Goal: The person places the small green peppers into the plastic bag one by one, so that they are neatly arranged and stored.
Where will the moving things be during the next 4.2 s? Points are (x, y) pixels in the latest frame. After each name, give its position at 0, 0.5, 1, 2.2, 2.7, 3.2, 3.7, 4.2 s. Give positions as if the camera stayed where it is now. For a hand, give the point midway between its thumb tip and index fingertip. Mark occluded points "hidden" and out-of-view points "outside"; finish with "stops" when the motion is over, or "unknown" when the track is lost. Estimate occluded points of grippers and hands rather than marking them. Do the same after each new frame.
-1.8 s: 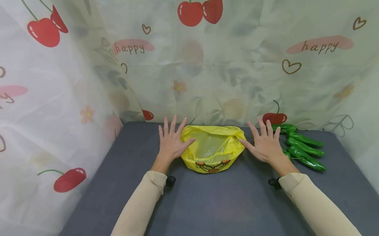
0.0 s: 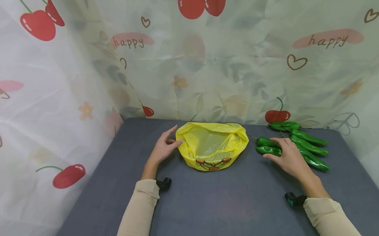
small green pepper: (271, 152) (271, 152) (270, 154) (268, 145) (262, 139) (253, 135) (246, 131) (238, 129)
right hand: (264, 146) (264, 150) (263, 152) (262, 143) (257, 137) (250, 134) (244, 130) (237, 128)

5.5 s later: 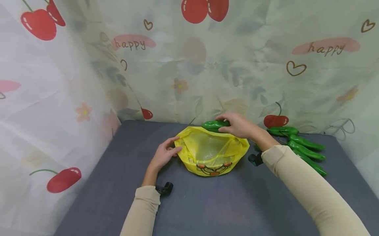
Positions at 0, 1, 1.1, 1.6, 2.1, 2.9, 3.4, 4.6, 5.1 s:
small green pepper: (217, 126) (204, 134) (203, 135) (201, 136) (203, 143) stops
right hand: (216, 125) (201, 132) (201, 132) (200, 133) (199, 133) (202, 128) (207, 130) unknown

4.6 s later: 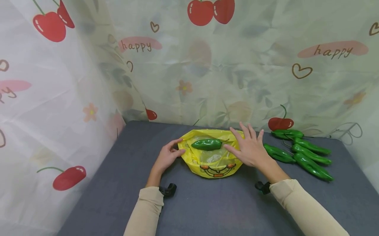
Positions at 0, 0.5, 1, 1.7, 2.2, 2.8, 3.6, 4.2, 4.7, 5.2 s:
small green pepper: (278, 153) (278, 153) (278, 153) (278, 153) (278, 153) (275, 152) (276, 152) (278, 148) (276, 144) (273, 137)

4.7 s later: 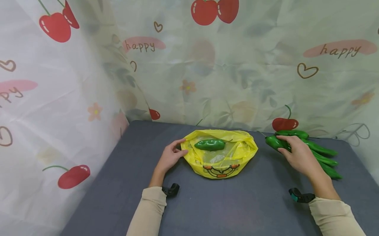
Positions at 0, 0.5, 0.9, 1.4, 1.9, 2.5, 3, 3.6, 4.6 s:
small green pepper: (281, 145) (277, 137) (272, 133) (263, 130) (253, 130) (237, 131) (228, 133) (216, 134) (209, 144)
right hand: (274, 142) (271, 135) (266, 132) (258, 129) (249, 129) (233, 130) (224, 131) (213, 132) (205, 141)

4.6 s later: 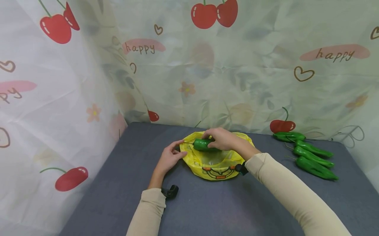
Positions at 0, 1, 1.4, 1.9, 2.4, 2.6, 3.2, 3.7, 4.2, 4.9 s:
small green pepper: (208, 145) (210, 154) stops
right hand: (204, 142) (203, 136) (204, 134) unknown

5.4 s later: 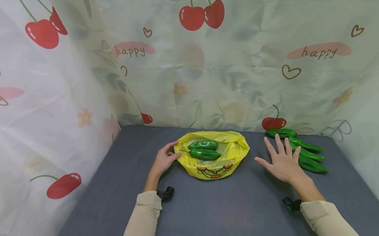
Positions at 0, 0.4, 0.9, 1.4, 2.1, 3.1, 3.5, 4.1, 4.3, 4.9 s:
small green pepper: (308, 165) (308, 165) (308, 165) (308, 165) (308, 165) (304, 163) (304, 161) (300, 153) (296, 152) (284, 146)
right hand: (258, 146) (266, 147) (277, 150) (288, 152) (294, 156) (295, 159) (295, 158) (290, 150) (288, 148) (277, 143)

